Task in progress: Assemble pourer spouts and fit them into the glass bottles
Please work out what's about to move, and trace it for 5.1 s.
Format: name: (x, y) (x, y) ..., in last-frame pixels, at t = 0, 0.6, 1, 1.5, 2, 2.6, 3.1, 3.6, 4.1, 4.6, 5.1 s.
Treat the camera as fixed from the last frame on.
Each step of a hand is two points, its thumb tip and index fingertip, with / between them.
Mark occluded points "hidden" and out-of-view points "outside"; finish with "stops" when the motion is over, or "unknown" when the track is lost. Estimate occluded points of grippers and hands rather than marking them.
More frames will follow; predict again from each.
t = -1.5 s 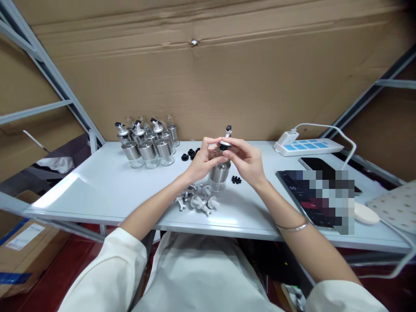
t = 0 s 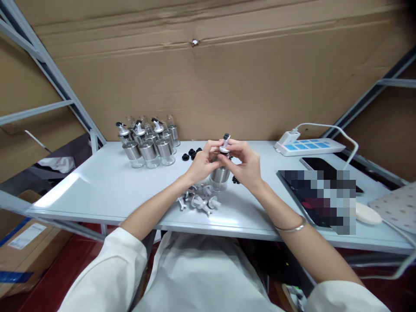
glass bottle with steel sleeve: (220, 175) (220, 175) (221, 174) (209, 153) (114, 154) (120, 153) stops
assembled black and silver pourer: (225, 147) (226, 148) (228, 147) (211, 132) (100, 134) (105, 132) (108, 131) stops
silver spout body: hidden hidden hidden hidden hidden hidden hidden hidden (206, 187) (207, 176) (208, 176)
left hand: (227, 162)/(223, 146) (229, 163)/(223, 147) (230, 170)/(227, 144) (216, 162)/(204, 129) (125, 151)/(90, 133) (122, 144)/(101, 132) (162, 143)/(160, 133) (196, 160)/(197, 164) (202, 176)/(202, 177) (203, 178)/(204, 173) (205, 173)/(204, 172)
right hand: (220, 158)/(225, 151) (221, 157)/(226, 156) (224, 157)/(227, 155) (239, 157)/(246, 148) (239, 157)/(242, 151) (234, 157)/(233, 154) (228, 158)/(221, 157) (211, 178)/(207, 177) (209, 186)/(206, 187) (212, 177)/(211, 177) (212, 178)/(210, 177)

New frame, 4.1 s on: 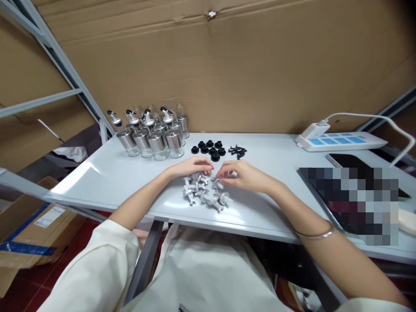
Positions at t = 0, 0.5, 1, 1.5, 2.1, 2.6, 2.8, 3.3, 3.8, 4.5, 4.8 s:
silver spout body: (217, 182) (218, 170) (220, 170) (221, 172) (223, 168) stops
left hand: (213, 169)/(213, 170) (214, 172)/(215, 166) (217, 167)/(216, 165) (220, 170)/(219, 169) (221, 176)/(228, 172) (221, 177)/(227, 172) (223, 181)/(228, 171) stops
right hand: (220, 180)/(217, 181) (224, 171)/(224, 172) (224, 173)/(222, 171) (220, 167)/(220, 167) (224, 161)/(225, 161) (250, 154)/(244, 154) (248, 157)/(240, 157) (249, 163)/(244, 166) (248, 171)/(246, 174) (247, 163)/(244, 168) (250, 164)/(243, 168)

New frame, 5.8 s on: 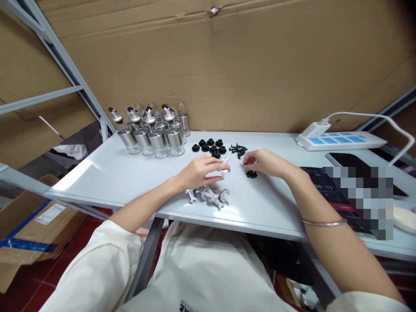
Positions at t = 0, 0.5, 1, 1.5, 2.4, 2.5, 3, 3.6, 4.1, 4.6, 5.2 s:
small black spout cap: (244, 164) (238, 156) (231, 157) (231, 158) (234, 157) (235, 157) (237, 161) (239, 162) (237, 162) (235, 160) hidden
right hand: (247, 166)/(245, 167) (236, 159)/(243, 156) (234, 160)/(238, 157) (231, 162)/(234, 157) (236, 158)/(230, 156) (236, 159)/(231, 156) (239, 162)/(236, 159) (240, 163)/(239, 160) (238, 163)/(237, 162) (236, 161)/(235, 160) (229, 156)/(228, 156)

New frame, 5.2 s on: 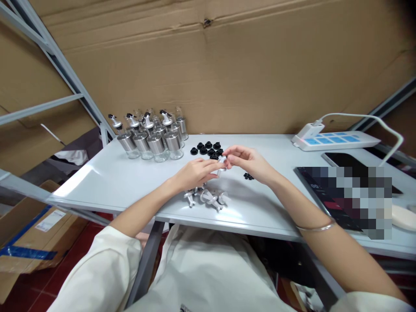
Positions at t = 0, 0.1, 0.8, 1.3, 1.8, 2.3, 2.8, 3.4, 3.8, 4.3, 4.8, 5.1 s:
silver spout body: (223, 163) (222, 164) (245, 155) (244, 155) (235, 150) (231, 151) (226, 151) (226, 157) (227, 159) (226, 161) (225, 160) (224, 155)
left hand: (218, 177)/(225, 168) (218, 177)/(225, 169) (207, 157)/(216, 147) (211, 157)/(218, 158) (214, 156)/(217, 154) (216, 155)/(216, 151) (217, 157)/(214, 152) (217, 162)/(217, 155) (217, 165)/(217, 157) (218, 166)/(220, 159) (224, 169)/(219, 162) (221, 163)/(217, 155)
right hand: (226, 158)/(225, 159) (223, 163)/(226, 163) (242, 147)/(243, 150) (241, 140)/(243, 155) (243, 140)/(245, 147) (236, 144)/(233, 149) (232, 151)/(230, 150) (226, 159)/(226, 157) (226, 161)/(226, 159) (226, 162)/(229, 163) (226, 159)/(224, 163) (226, 154)/(228, 151)

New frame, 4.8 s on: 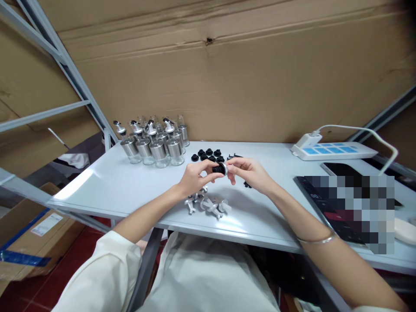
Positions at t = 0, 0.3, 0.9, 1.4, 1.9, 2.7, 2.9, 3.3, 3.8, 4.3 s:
left hand: (224, 176)/(220, 170) (222, 170)/(218, 163) (219, 168)/(214, 163) (223, 174)/(222, 167) (221, 172)/(220, 164) (219, 180)/(218, 172) (219, 181)/(217, 172) (218, 181)/(217, 173) (218, 182)/(216, 176) (219, 180)/(220, 174)
right hand: (226, 167)/(225, 171) (227, 162)/(229, 159) (225, 165)/(227, 164) (224, 166)/(228, 168) (221, 173)/(222, 166) (224, 182)/(224, 173) (224, 182)/(223, 174) (226, 182)/(223, 175) (226, 182)/(223, 176) (223, 180)/(224, 174)

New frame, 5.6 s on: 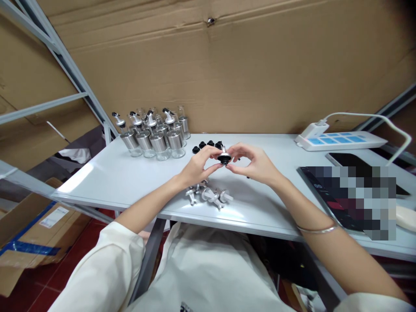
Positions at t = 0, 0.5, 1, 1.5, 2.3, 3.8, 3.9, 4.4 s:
silver spout body: (224, 153) (224, 154) (222, 155) (223, 155) (226, 161) stops
black ribbed stopper: (224, 160) (223, 161) (221, 161) (222, 161) (223, 167) stops
thin black plastic lever: hidden hidden hidden hidden (239, 156) (252, 163) (251, 162) (238, 150)
left hand: (222, 166)/(223, 155) (222, 167)/(227, 154) (219, 165)/(232, 153) (222, 168)/(227, 154) (224, 172)/(229, 162) (225, 175)/(230, 168) (225, 175)/(230, 168) (223, 170)/(231, 165)
right hand: (227, 166)/(229, 157) (226, 165)/(227, 158) (223, 166)/(225, 157) (227, 165)/(229, 157) (247, 157)/(237, 157) (257, 161)/(254, 162) (256, 161)/(252, 160) (239, 151)/(240, 150)

